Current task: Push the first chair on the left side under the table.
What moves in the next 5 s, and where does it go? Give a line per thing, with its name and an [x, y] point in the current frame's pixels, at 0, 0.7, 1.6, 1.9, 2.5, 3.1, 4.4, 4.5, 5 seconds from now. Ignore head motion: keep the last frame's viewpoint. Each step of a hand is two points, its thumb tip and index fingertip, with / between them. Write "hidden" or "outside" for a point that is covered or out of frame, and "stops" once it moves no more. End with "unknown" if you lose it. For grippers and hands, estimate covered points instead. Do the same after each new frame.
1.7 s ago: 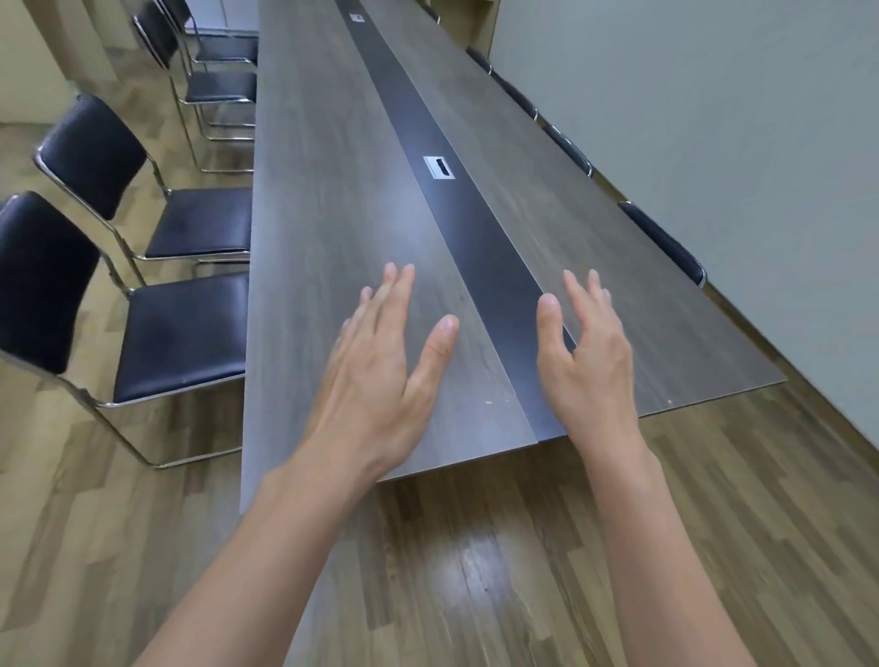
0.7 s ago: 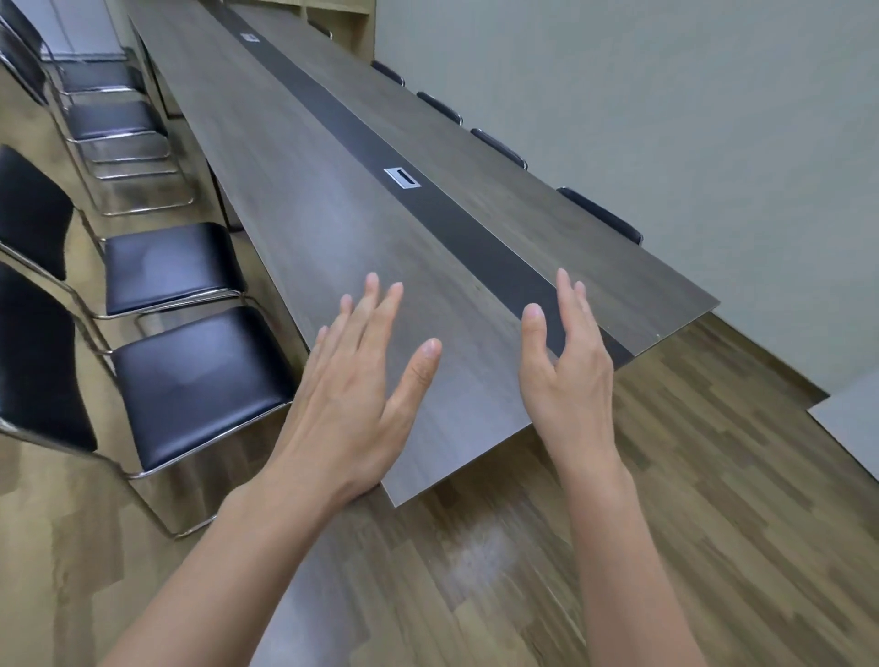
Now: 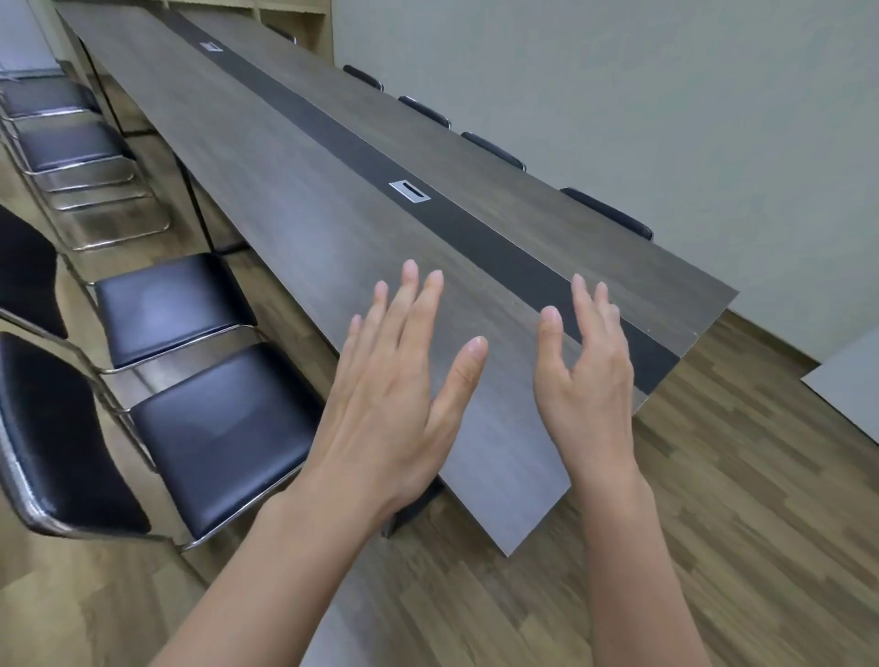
left hand: [480, 344]/[437, 262] [240, 240]/[224, 178] outside outside outside outside/[14, 122] [25, 352]/[19, 332] [30, 350]/[27, 334] [27, 347]/[27, 334]
right hand: [551, 312]/[580, 271] [342, 247]/[388, 215] [9, 247]/[103, 218] [9, 227]/[100, 210] [55, 202]/[137, 212] [44, 210]/[112, 233] [60, 463]/[86, 515] [67, 463]/[90, 516] [69, 491]/[84, 520]

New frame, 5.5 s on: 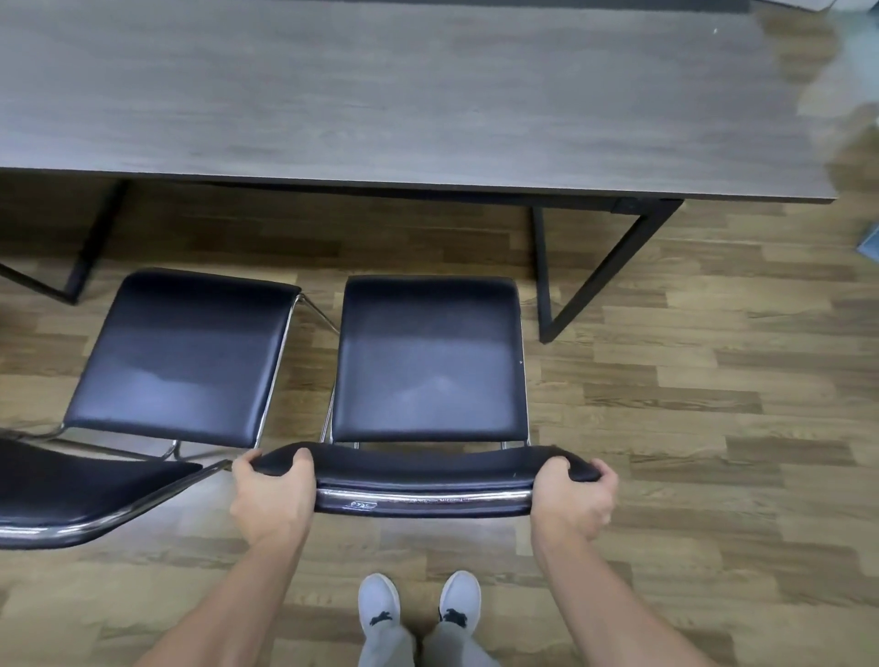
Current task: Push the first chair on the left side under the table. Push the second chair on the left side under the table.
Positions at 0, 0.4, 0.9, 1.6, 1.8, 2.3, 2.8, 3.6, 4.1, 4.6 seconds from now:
black chair with chrome frame: [431, 396] [441, 376] [446, 344] [454, 304] [456, 299] [473, 276] [486, 263] [488, 226] [469, 234] [469, 234]
left hand: [300, 452]/[261, 453] [319, 409]/[284, 414] [330, 357]/[297, 360] [347, 273]/[316, 279] [354, 258]/[322, 266] [384, 194]/[349, 217] [400, 163]/[356, 195] [417, 173]/[373, 197] [360, 145]/[332, 148] outside
right hand: [566, 468]/[593, 463] [574, 429]/[601, 425] [575, 380]/[599, 377] [569, 309]/[592, 308] [570, 295]/[594, 295] [589, 234]/[612, 242] [612, 170]/[619, 213] [584, 154]/[620, 176] [551, 126]/[581, 134] outside

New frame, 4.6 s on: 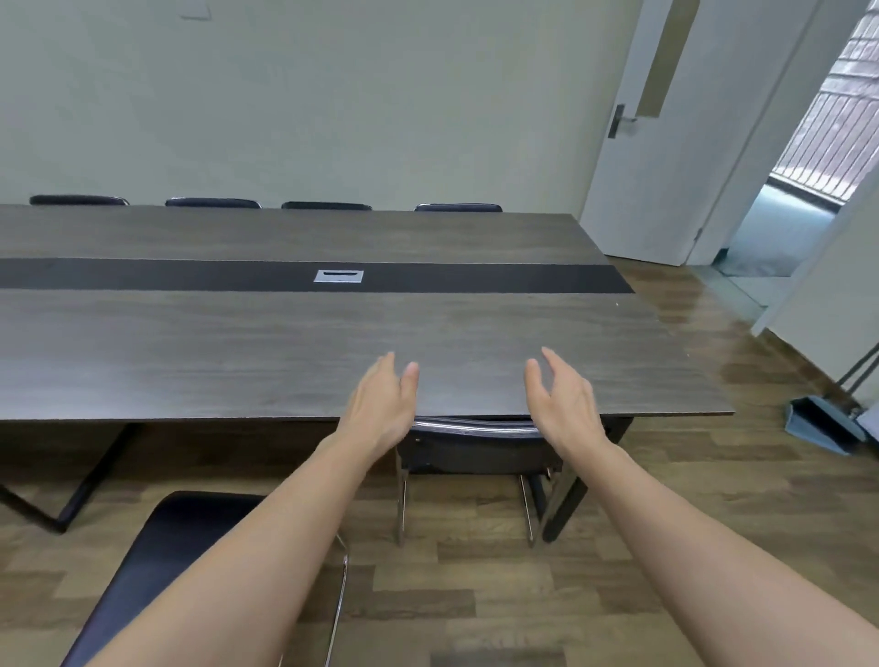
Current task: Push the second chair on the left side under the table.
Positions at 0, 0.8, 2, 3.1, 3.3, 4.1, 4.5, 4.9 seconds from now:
black chair with chrome frame: [172, 557] [172, 557] [172, 557] [172, 557] [172, 557] [165, 648] stops
left hand: [410, 364]/[385, 351] [383, 487]/[362, 436] outside outside outside outside outside outside
right hand: [533, 361]/[547, 347] [609, 494]/[606, 440] outside/[74, 482] [27, 552]/[93, 522] [60, 606]/[123, 576] outside outside outside

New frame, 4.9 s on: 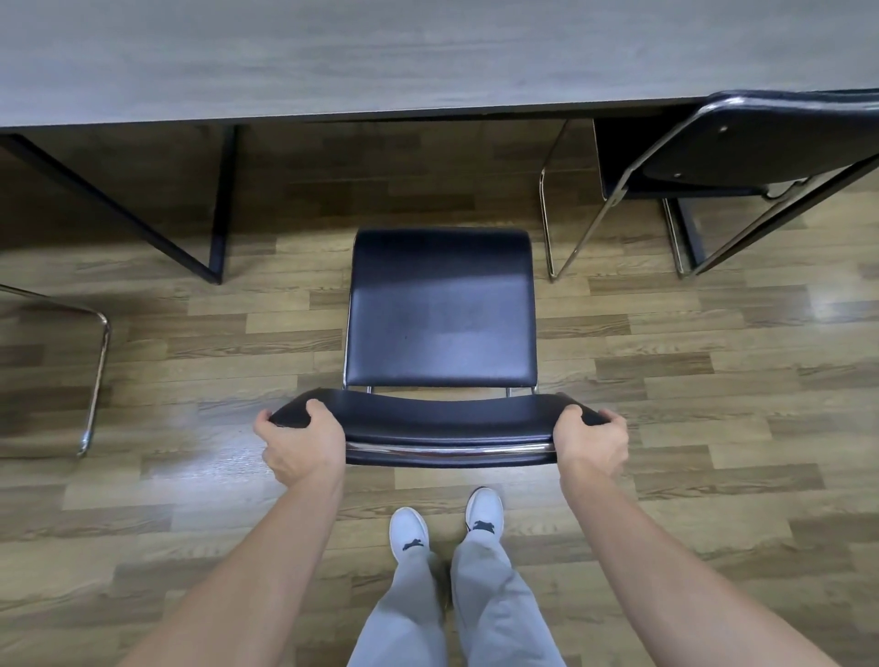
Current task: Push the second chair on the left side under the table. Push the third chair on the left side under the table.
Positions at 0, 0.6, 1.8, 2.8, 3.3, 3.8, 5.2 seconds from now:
black chair with chrome frame: [442, 349] [443, 347] [449, 267] [435, 210] [442, 185] [454, 166] [441, 154]
left hand: [310, 405]/[269, 413] [297, 397]/[273, 409] [321, 286]/[302, 311] [314, 180]/[296, 195] [314, 129]/[305, 157] [322, 102]/[296, 133] outside
right hand: [578, 410]/[603, 411] [576, 406]/[599, 408] [586, 281]/[600, 293] [561, 173]/[570, 196] [580, 102]/[576, 148] [579, 72]/[584, 125] outside

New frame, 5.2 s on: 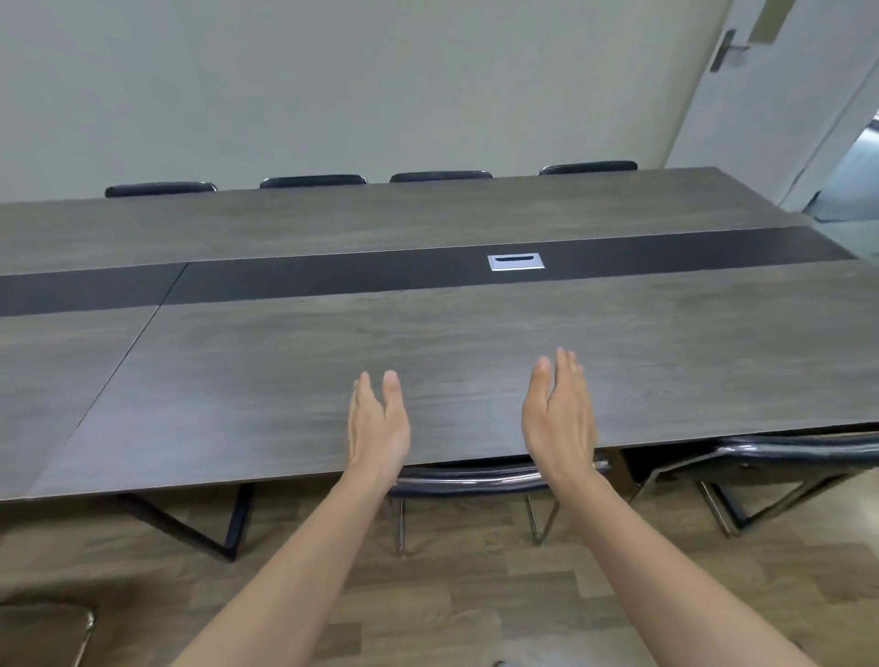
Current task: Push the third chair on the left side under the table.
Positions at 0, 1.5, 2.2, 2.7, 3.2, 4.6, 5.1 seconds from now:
left hand: [387, 373]/[359, 370] outside outside outside outside unknown
right hand: [544, 363]/[565, 348] [29, 546]/[109, 457] outside outside outside outside outside

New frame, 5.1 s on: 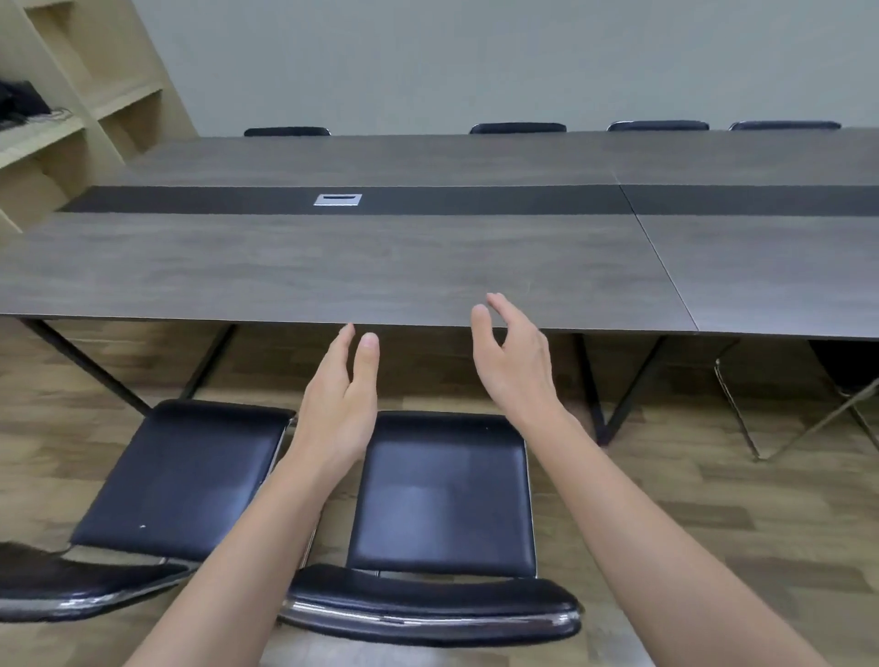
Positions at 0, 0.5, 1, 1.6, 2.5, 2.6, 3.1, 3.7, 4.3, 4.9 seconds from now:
black chair with chrome frame: [442, 523] [442, 523] [430, 543] [434, 538] [400, 560] [400, 560] [410, 560] [421, 551] [436, 481] [433, 415]
left hand: [366, 333]/[349, 315] [354, 459]/[343, 434] [315, 581]/[278, 577] [331, 565]/[293, 566] [351, 481]/[352, 456] [344, 484]/[345, 459] [321, 576]/[291, 574] [303, 572]/[296, 569] [327, 503]/[320, 504] [343, 428]/[337, 433]
right hand: [481, 305]/[491, 291] [456, 444]/[471, 430] [517, 589]/[535, 584] [538, 585]/[561, 586] [465, 508]/[479, 481] [472, 510]/[485, 485] [528, 590]/[564, 584] [550, 591]/[569, 588] [549, 523]/[560, 518] [536, 456]/[546, 455]

